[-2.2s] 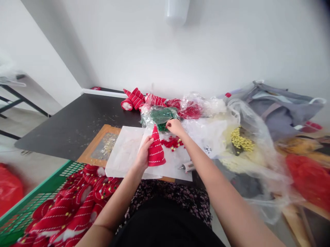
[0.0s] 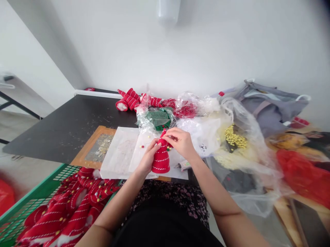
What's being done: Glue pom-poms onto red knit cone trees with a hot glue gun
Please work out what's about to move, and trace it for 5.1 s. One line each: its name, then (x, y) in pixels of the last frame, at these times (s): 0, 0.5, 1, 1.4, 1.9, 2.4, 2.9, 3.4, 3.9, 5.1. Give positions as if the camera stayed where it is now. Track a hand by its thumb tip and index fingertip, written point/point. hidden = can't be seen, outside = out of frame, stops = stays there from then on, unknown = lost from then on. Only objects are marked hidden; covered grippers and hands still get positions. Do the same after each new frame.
red knit cone tree: (161, 156) (162, 155) (166, 154) (166, 154) (164, 155) (157, 151) (156, 150) (157, 151) (162, 153) (164, 153)
small white pom-pom: hidden hidden hidden (207, 141) (168, 155) (159, 152) (158, 151) (159, 152) (165, 154) hidden
left hand: (162, 144)/(161, 144) (162, 142)/(162, 141) (166, 142)/(164, 142) (167, 142)/(165, 142) (165, 142)/(164, 142) (157, 140)/(155, 140) (155, 139)/(154, 140) (157, 140)/(155, 140) (162, 141)/(161, 141) (167, 142)/(164, 143)
right hand: (165, 135)/(164, 138) (169, 148)/(166, 150) (205, 147)/(200, 148) (206, 143)/(203, 140) (173, 152)/(170, 152) (176, 144)/(173, 147) (173, 146)/(171, 148) (172, 147)/(170, 149) (168, 143)/(166, 142) (169, 155)/(165, 157)

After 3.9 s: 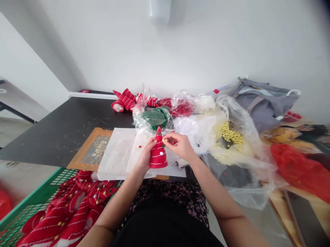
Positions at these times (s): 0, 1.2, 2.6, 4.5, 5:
red knit cone tree: (125, 98) (125, 98) (125, 98) (124, 100) (123, 107)
left hand: (158, 141)/(158, 141) (163, 141)/(160, 142) (159, 141)/(159, 141) (140, 96)/(137, 92) (115, 110)/(114, 107)
right hand: (164, 142)/(162, 141) (165, 154)/(161, 156) (167, 152)/(165, 153) (193, 170)/(192, 167) (192, 171)/(194, 169)

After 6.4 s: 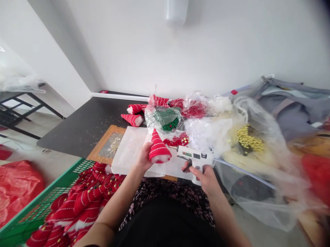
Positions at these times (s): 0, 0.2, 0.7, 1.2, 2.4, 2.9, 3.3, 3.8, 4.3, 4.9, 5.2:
red knit cone tree: (158, 149) (160, 148) (162, 149) (161, 147) (164, 150) (166, 150) (167, 150) (166, 150) (167, 152) stops
white hot glue gun: (196, 159) (197, 161) (192, 169) (194, 170) (199, 162) (201, 166) (189, 168) (191, 168) (189, 160) (199, 157) (199, 156)
left hand: (154, 142)/(159, 142) (161, 143)/(162, 142) (164, 143)/(161, 141) (161, 140)/(160, 140) (161, 140)/(167, 138) (165, 141)/(165, 139) (170, 144)/(164, 141) (168, 142)/(163, 140) (168, 143)/(164, 141) (166, 140)/(168, 141) (166, 141)/(169, 141)
right hand: (188, 166)/(185, 165) (192, 166)/(187, 169) (187, 173)/(186, 181) (190, 175)/(189, 173) (192, 166)/(188, 175) (194, 172)/(192, 171) (186, 173)/(185, 175) (188, 173)/(187, 173) (186, 166)/(186, 167) (192, 163)/(190, 169) (191, 162)/(189, 168)

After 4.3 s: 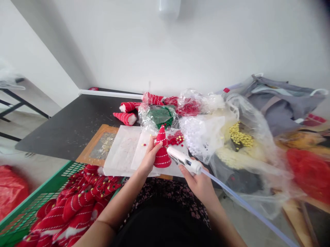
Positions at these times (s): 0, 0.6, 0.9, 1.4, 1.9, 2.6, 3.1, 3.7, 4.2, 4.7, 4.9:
red knit cone tree: (162, 151) (163, 152) (162, 152) (164, 153) (164, 153) (165, 155) (150, 148) (152, 149) (156, 149) (160, 151) (159, 151)
white hot glue gun: (185, 161) (199, 157) (200, 155) (203, 156) (200, 158) (206, 155) (191, 162) (181, 164) stops
left hand: (162, 142)/(159, 140) (161, 140)/(162, 139) (161, 140)/(164, 139) (163, 142)/(163, 141) (163, 142)/(163, 141) (165, 144)/(164, 143) (148, 137)/(147, 137) (150, 139)/(149, 138) (156, 139)/(154, 140) (162, 141)/(160, 141) (157, 140)/(157, 140)
right hand: (181, 165)/(181, 166) (187, 162)/(185, 168) (186, 161)/(184, 167) (187, 163)/(187, 158) (186, 163)/(186, 159) (187, 161)/(187, 158) (189, 166)/(199, 178) (178, 147)/(174, 146) (178, 144)/(175, 145) (164, 147)/(160, 150) (168, 146)/(162, 146)

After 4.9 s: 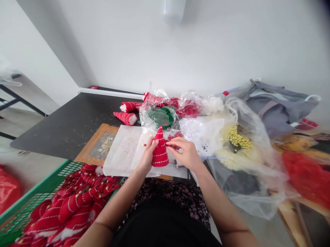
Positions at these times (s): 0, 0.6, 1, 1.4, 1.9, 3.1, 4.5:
red knit cone tree: (160, 151) (154, 150) (152, 150) (155, 151) (158, 151) (147, 146) (127, 145)
small green pom-pom: hidden hidden hidden (169, 125) (163, 139) (151, 139) (129, 136)
left hand: (159, 140)/(158, 140) (153, 139)/(152, 141) (151, 139)/(151, 140) (154, 140)/(154, 141) (156, 140)/(157, 140) (145, 136)/(143, 137) (121, 135)/(123, 135)
right hand: (169, 147)/(164, 146) (171, 132)/(168, 133) (165, 130)/(161, 130) (169, 126)/(167, 125) (163, 142)/(163, 139) (182, 144)/(179, 145) (141, 144)/(142, 147)

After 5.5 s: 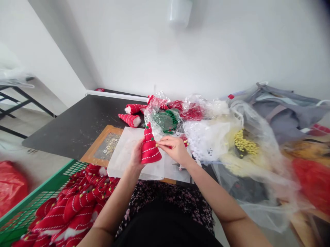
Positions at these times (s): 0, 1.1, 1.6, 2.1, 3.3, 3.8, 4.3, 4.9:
red knit cone tree: (150, 148) (157, 150) (161, 151) (167, 152) (156, 156) hidden hidden hidden
red knit cone tree: (130, 120) (130, 120) (130, 120) (130, 120) (130, 120) (130, 120) (130, 124) (151, 149)
white hot glue gun: (183, 167) (183, 167) (183, 167) (183, 167) (183, 167) (192, 167) (200, 166) (196, 167)
small green pom-pom: (153, 139) hidden (167, 143) (172, 145) hidden hidden hidden hidden
left hand: (147, 136)/(150, 139) (155, 139)/(155, 139) (160, 140)/(158, 140) (166, 141)/(165, 140) (155, 144)/(156, 144) (105, 140)/(101, 142) (129, 119)/(129, 118) (150, 143)/(154, 140)
right hand: (159, 144)/(154, 145) (160, 137)/(156, 138) (215, 134)/(211, 134) (210, 145)/(207, 144) (188, 148)/(184, 149) (195, 175)/(198, 179) (197, 175)/(199, 173) (189, 172)/(182, 174)

